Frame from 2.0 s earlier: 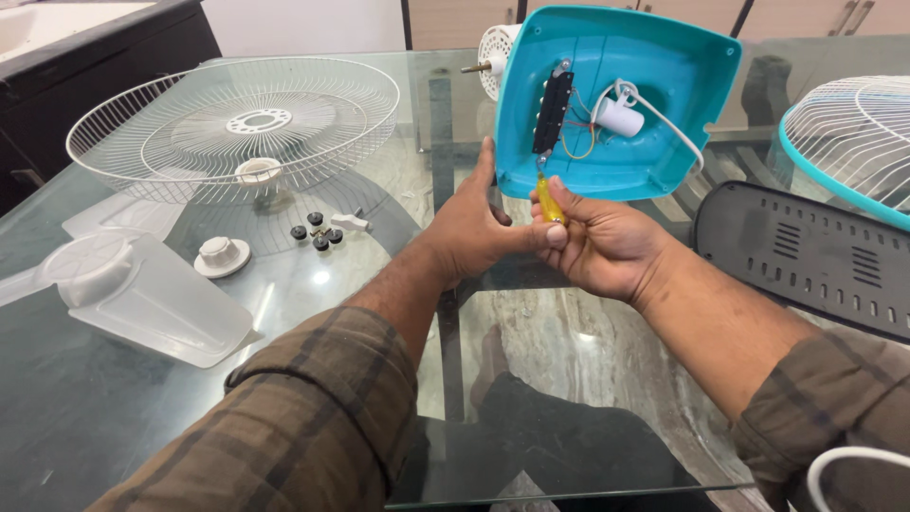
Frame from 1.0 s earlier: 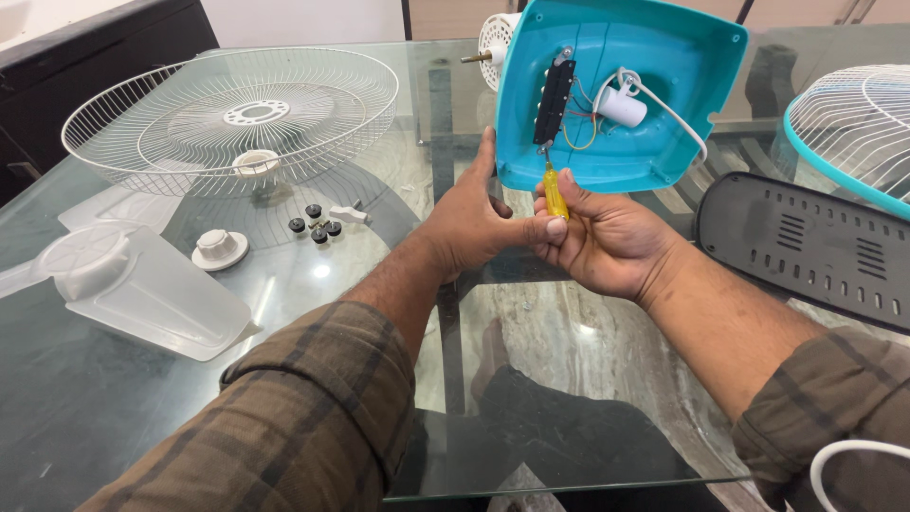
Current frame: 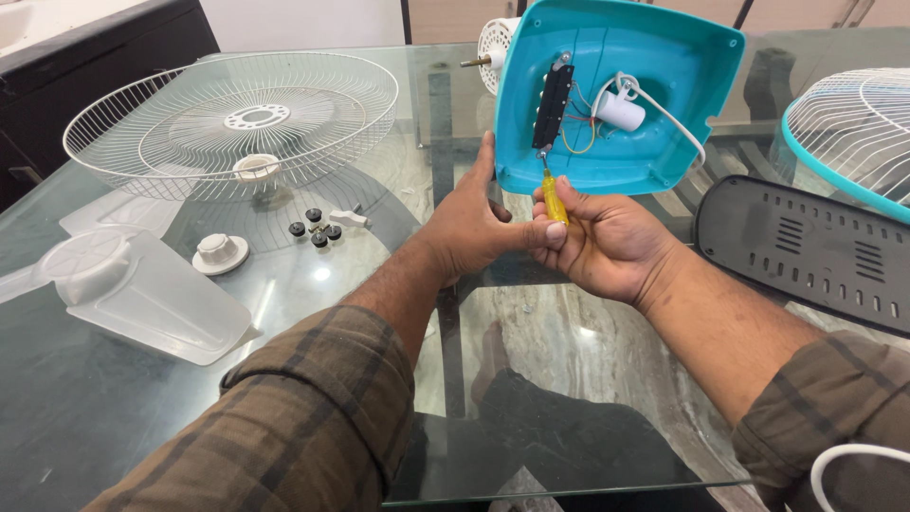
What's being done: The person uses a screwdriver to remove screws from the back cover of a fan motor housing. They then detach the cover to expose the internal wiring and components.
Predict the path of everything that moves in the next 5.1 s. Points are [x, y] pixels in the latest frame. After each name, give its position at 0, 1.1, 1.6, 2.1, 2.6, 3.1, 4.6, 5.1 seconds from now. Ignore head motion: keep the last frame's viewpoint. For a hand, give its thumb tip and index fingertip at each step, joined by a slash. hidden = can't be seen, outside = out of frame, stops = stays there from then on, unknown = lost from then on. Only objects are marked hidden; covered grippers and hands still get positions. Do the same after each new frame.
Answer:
yellow-handled screwdriver: [552, 193] [548, 191] [551, 202] [546, 196] [544, 196] [546, 196] [554, 195] [589, 204]
right hand: [565, 174]/[541, 194] [569, 181]/[536, 187] [553, 173]/[538, 181] [565, 185]/[532, 189] [551, 169]/[538, 186] [559, 183]/[534, 189] [566, 171]/[536, 189] [599, 178]/[589, 184]

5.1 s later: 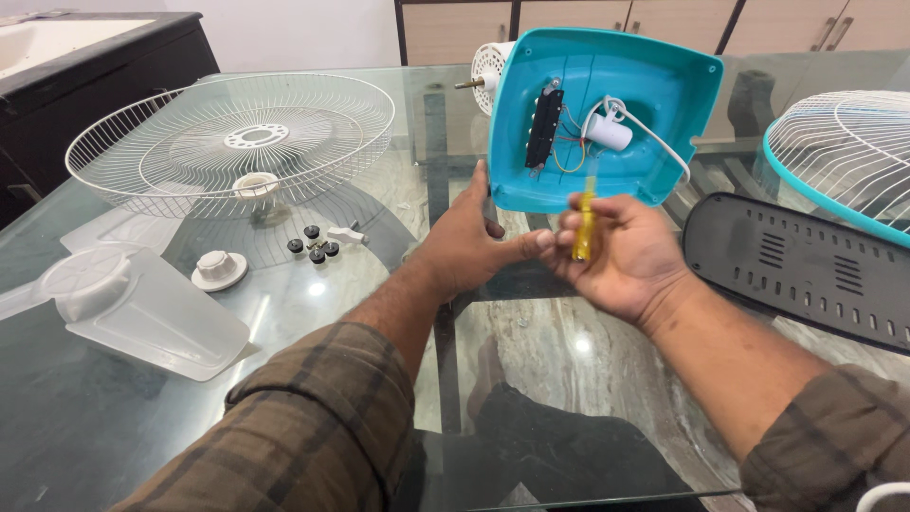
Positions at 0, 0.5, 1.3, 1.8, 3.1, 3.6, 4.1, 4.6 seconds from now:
yellow-handled screwdriver: [586, 223] [646, 211] [582, 246] [578, 255] [582, 242] stops
left hand: [550, 245]/[477, 161] [529, 240]/[475, 164] [531, 264]/[523, 241] [537, 274]/[524, 270] [368, 252]/[359, 248] [365, 251]/[361, 251] [376, 237]/[370, 232] [377, 250]/[371, 255]
right hand: [595, 198]/[586, 204] [637, 177]/[633, 196] [557, 260]/[558, 246] [547, 278]/[551, 264] [560, 256]/[572, 255] stops

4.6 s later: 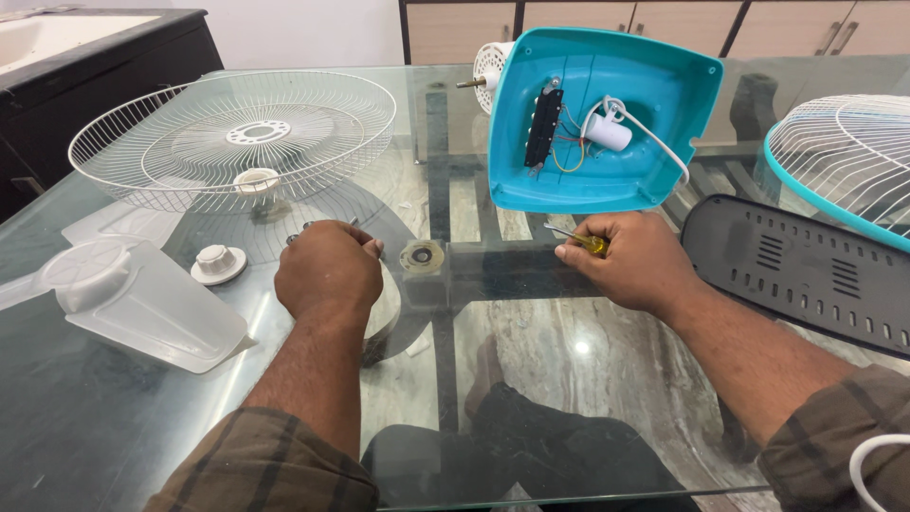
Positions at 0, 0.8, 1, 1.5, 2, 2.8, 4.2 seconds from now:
yellow-handled screwdriver: [586, 242] [583, 243] [583, 242] [580, 245] [551, 196] [557, 146] [556, 136]
left hand: [378, 248]/[372, 254] [402, 242]/[354, 221] [415, 232]/[385, 214] [460, 263]/[450, 258] [542, 183]/[541, 189] [563, 146]/[568, 164] [556, 138]/[580, 173]
right hand: [561, 255]/[573, 253] [559, 256]/[572, 252] [559, 255]/[570, 251] [564, 259]/[569, 244] [546, 217]/[534, 193] [559, 153]/[542, 157] [566, 119]/[551, 148]

